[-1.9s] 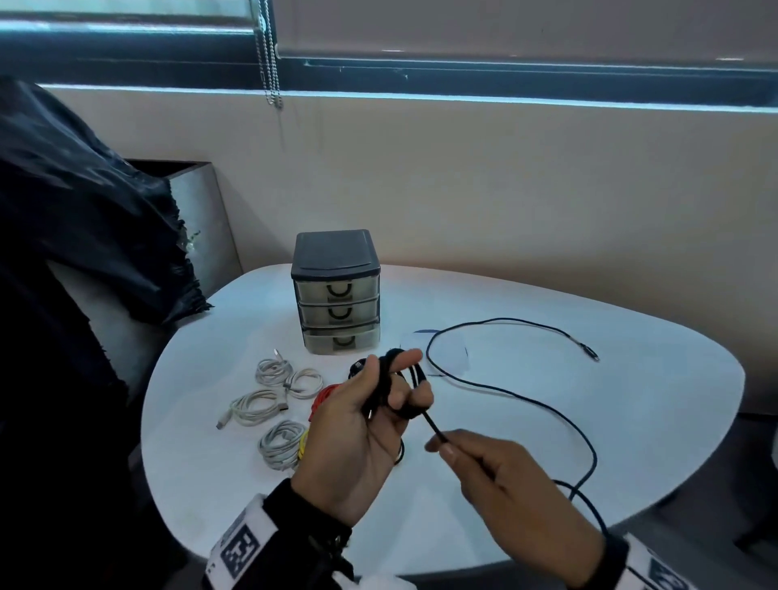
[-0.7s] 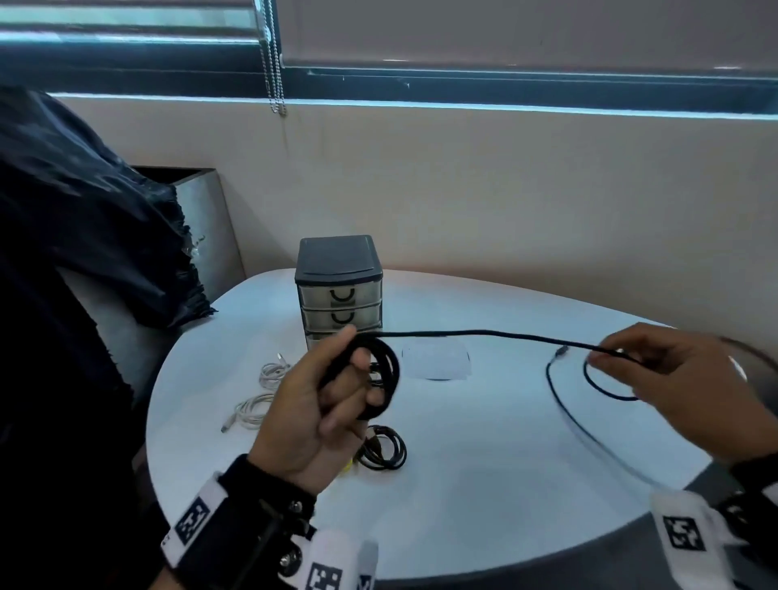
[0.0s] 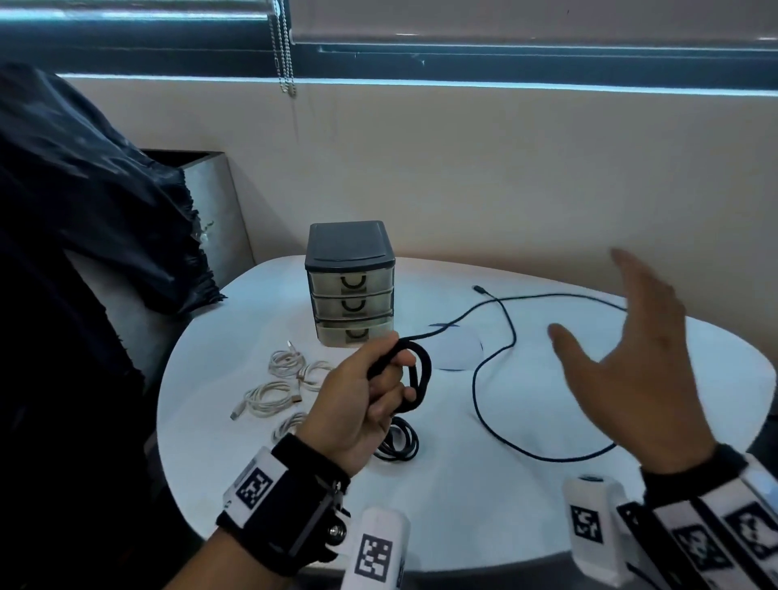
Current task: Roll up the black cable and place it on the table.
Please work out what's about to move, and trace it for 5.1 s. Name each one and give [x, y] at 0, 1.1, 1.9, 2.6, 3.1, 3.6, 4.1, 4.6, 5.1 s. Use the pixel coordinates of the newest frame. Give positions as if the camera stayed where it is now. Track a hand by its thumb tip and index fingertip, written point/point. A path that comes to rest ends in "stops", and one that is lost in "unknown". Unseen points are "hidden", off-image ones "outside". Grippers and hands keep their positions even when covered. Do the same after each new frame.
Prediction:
long black cable: [404, 372] [420, 354] [483, 383] [487, 390] [368, 330] [392, 307] [354, 256] [429, 358] [423, 363]
left hand: [396, 334]/[409, 363] [400, 328]/[437, 335] [456, 344]/[497, 374] [465, 338]/[480, 388] [336, 301]/[378, 298] [438, 329]/[412, 335] [385, 267]/[370, 277] [445, 337]/[439, 374] [420, 322]/[412, 352]
right hand: [553, 322]/[597, 256] [447, 442]/[443, 471] [516, 341]/[509, 381] [514, 332]/[480, 381] [451, 434]/[434, 435] [473, 316]/[471, 333] [609, 211]/[620, 222] [536, 280]/[543, 241] [528, 338]/[524, 336]

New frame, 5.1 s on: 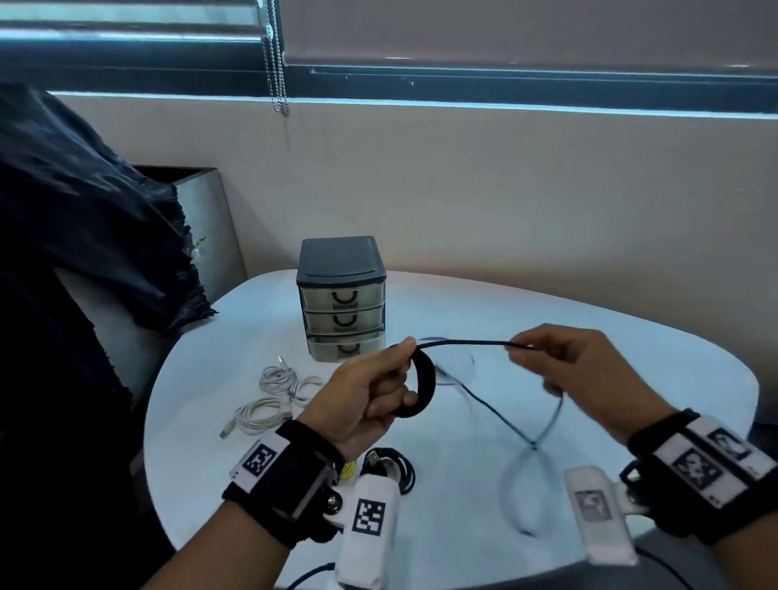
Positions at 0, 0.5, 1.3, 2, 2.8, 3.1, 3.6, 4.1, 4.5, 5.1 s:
long black cable: [412, 380] [431, 395] [465, 458] [394, 383] [413, 385] [406, 369] [367, 364] [445, 444] [353, 381] [344, 381]
left hand: [408, 338]/[401, 369] [434, 345]/[429, 392] [459, 482]/[480, 475] [382, 360]/[410, 364] [389, 351]/[424, 365] [378, 341]/[407, 345] [344, 338]/[375, 334] [436, 389]/[470, 441] [327, 351]/[360, 360] [316, 356]/[351, 356]
right hand: [515, 353]/[511, 352] [552, 333]/[547, 345] [547, 296]/[539, 300] [436, 492]/[423, 483] [506, 409]/[504, 429] [557, 398]/[555, 399] [459, 567]/[449, 576] [481, 364]/[480, 380] [424, 452]/[413, 450] [451, 424]/[454, 448]

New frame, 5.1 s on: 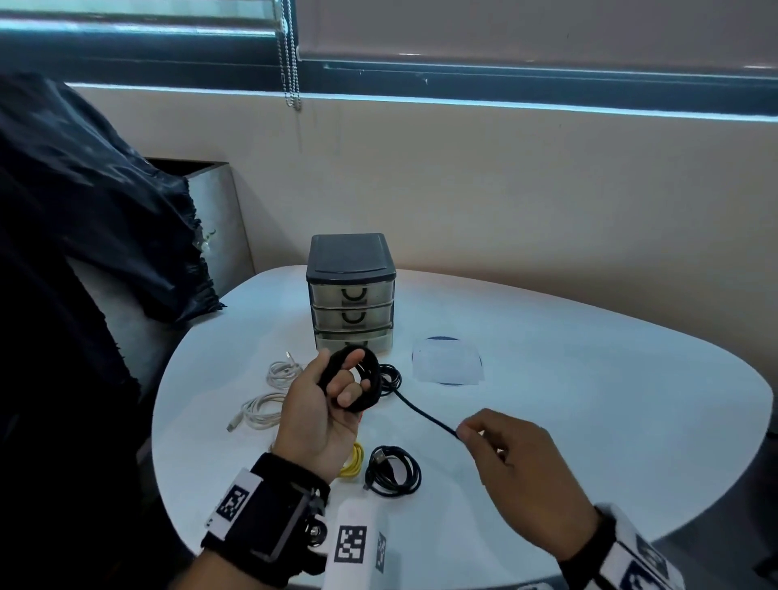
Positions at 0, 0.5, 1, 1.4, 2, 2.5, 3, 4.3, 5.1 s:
long black cable: [355, 378] [398, 376] [320, 337] [313, 349] [300, 304] [394, 360] [370, 373] [373, 387] [388, 379]
left hand: [327, 352]/[361, 354] [374, 344]/[405, 361] [299, 309]/[312, 319] [316, 305]/[322, 336] [271, 280]/[301, 282] [394, 345]/[395, 385] [342, 341]/[366, 359] [331, 353]/[357, 392] [361, 358]/[387, 384]
right hand: [462, 425]/[465, 449] [571, 349]/[508, 357] [491, 488]/[491, 511] [588, 389]/[575, 400] [408, 476]/[421, 485] [474, 330]/[470, 346] [400, 385]/[394, 393] [394, 393]/[382, 400] [391, 394]/[385, 387]

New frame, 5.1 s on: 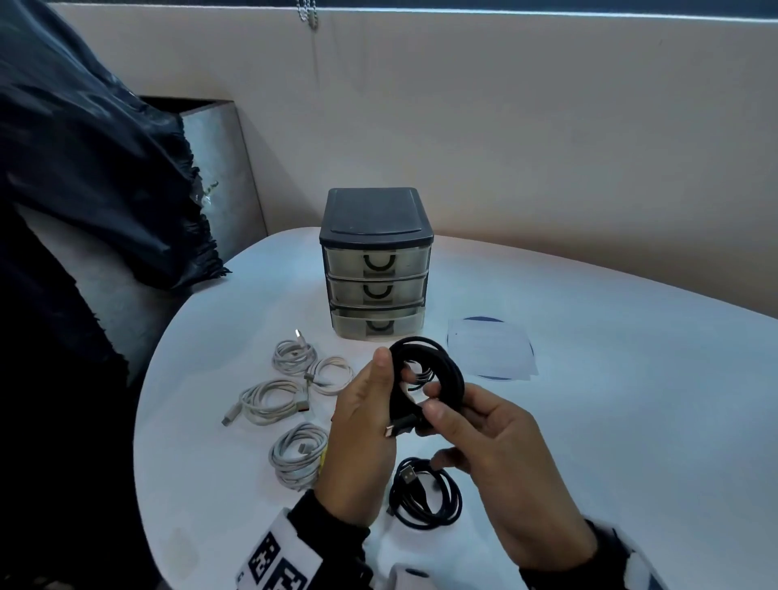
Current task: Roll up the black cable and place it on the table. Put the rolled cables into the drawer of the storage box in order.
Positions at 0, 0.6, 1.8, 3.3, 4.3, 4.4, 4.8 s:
long black cable: [424, 382] [438, 289] [394, 252] [342, 257] [362, 256] [362, 256] hidden
small thin black coiled cable: [418, 373] [418, 373] [418, 373] [418, 373] [417, 374] [425, 352] [381, 252]
translucent top drawer: [379, 262] [377, 261] [387, 297] [367, 300] [380, 289] stops
left hand: [388, 352]/[422, 387] [367, 282]/[375, 261] [358, 287]/[351, 246] [367, 295]/[337, 262] [334, 272]/[335, 238] [334, 275]/[333, 234] [341, 275]/[339, 233]
right hand: [429, 404]/[420, 393] [466, 279]/[458, 285] [423, 246]/[415, 246] [326, 262]/[357, 291] [418, 392]/[425, 396] [428, 372]/[442, 376] [378, 269]/[400, 271]

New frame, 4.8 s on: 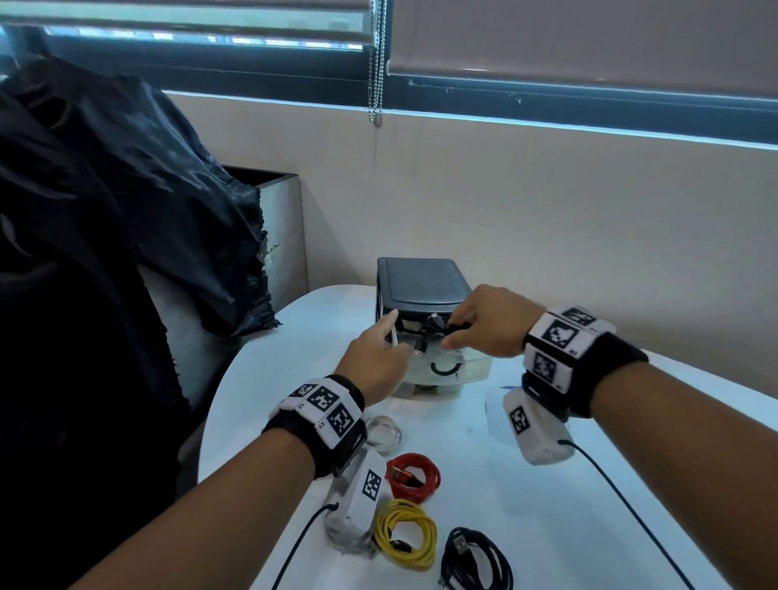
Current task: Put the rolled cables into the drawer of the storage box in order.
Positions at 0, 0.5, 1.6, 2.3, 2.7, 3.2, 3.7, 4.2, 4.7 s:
small thin black coiled cable: [438, 326] [438, 333] [455, 334] [455, 334] [455, 334] hidden hidden hidden hidden
black coiled USB cable: [475, 562] [475, 562] [479, 482] [413, 338] [423, 332] hidden hidden hidden hidden
red coiled cable: [412, 477] [412, 477] [412, 477] [412, 477] [412, 477] [412, 477] [425, 467] [456, 451] [476, 433]
translucent top drawer: [442, 362] [439, 364] [447, 364] [427, 369] [444, 361] [442, 324] [442, 324] [437, 322] [448, 322]
left hand: [404, 345]/[400, 305] [400, 343]/[398, 309] [406, 355]/[394, 329] [406, 357]/[409, 331] [424, 358]/[411, 285] [388, 313]/[397, 315] [433, 347]/[430, 331] [411, 312]/[418, 285] [432, 314]/[436, 282]
right hand: [436, 342]/[453, 344] [458, 346]/[460, 342] [466, 508]/[485, 474] [411, 336]/[438, 361] [465, 298]/[466, 313] [425, 467]/[406, 451] [431, 487]/[425, 464] [456, 469]/[460, 457] [473, 451]/[477, 440]

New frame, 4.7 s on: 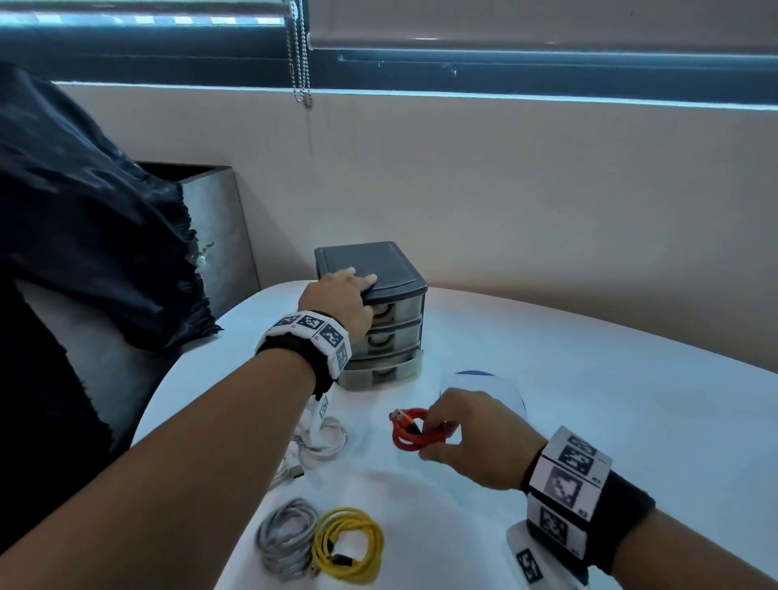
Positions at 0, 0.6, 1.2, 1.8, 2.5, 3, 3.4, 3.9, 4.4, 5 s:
red coiled cable: [417, 428] [453, 481] [488, 475] [423, 424] [375, 415] hidden hidden hidden hidden hidden
yellow coiled cable: [348, 544] [348, 544] [348, 544] [348, 544] [348, 544] [348, 544] [340, 542] [391, 492] [400, 417] [411, 412]
grey three-drawer storage box: [374, 311] [411, 367] stops
translucent top drawer: [389, 311] [428, 380] [411, 371] stops
translucent middle drawer: [385, 339] [425, 433] [413, 423] [416, 469] [397, 472] [387, 463] [412, 459] [410, 449] [406, 461] [402, 462]
left hand: [371, 304]/[375, 270] [418, 379]/[405, 321] [411, 466]/[417, 433] [374, 444]/[382, 397] [375, 439]/[383, 376] [369, 431]/[385, 382] [349, 422]/[357, 392] [358, 426]/[372, 393] [351, 426]/[369, 378] [354, 426]/[374, 377]
right hand: [416, 447]/[421, 435] [453, 515]/[464, 500] [487, 506]/[500, 497] [419, 438]/[426, 434] [384, 433]/[398, 449] [369, 418]/[378, 443] [334, 576]/[342, 543] [391, 540]/[399, 512] [390, 450]/[425, 460] [397, 431]/[421, 440]

